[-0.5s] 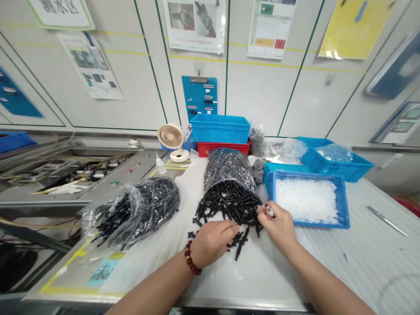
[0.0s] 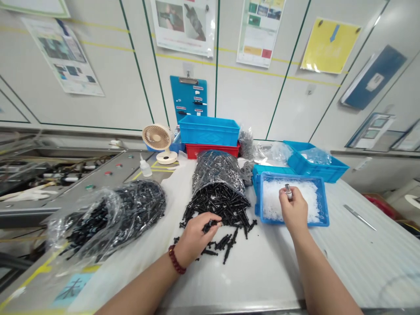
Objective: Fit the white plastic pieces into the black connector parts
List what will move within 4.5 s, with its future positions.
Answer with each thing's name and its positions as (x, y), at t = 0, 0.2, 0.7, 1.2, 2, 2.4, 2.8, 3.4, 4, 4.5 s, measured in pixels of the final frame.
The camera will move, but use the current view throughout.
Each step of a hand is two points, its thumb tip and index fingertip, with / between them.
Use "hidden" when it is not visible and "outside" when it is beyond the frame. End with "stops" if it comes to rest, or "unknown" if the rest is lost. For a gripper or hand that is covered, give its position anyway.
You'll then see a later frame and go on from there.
small silver metal insertion tool: (288, 190) (258, 204) (236, 223) (230, 231) (230, 229) (231, 229) (234, 232) (241, 227) (241, 219) (241, 220)
black plastic connector part: (210, 225) (211, 221) (210, 222) (214, 230) (214, 227) (213, 226) (215, 229) (212, 224) (194, 207) (23, 198)
left hand: (217, 222)/(221, 221) (220, 219)/(221, 219) (220, 221)/(221, 220) (223, 229)/(226, 230) (222, 227)/(228, 227) (222, 227)/(226, 226) (224, 231)/(228, 230) (220, 226)/(222, 226) (208, 202)/(205, 209) (53, 183)/(66, 197)
right hand: (282, 192)/(280, 192) (258, 207)/(253, 204) (238, 225)/(237, 234) (234, 233)/(233, 238) (236, 234)/(226, 234) (235, 232)/(231, 238) (231, 232)/(238, 242) (236, 225)/(243, 235) (235, 218)/(244, 228) (234, 222)/(240, 228)

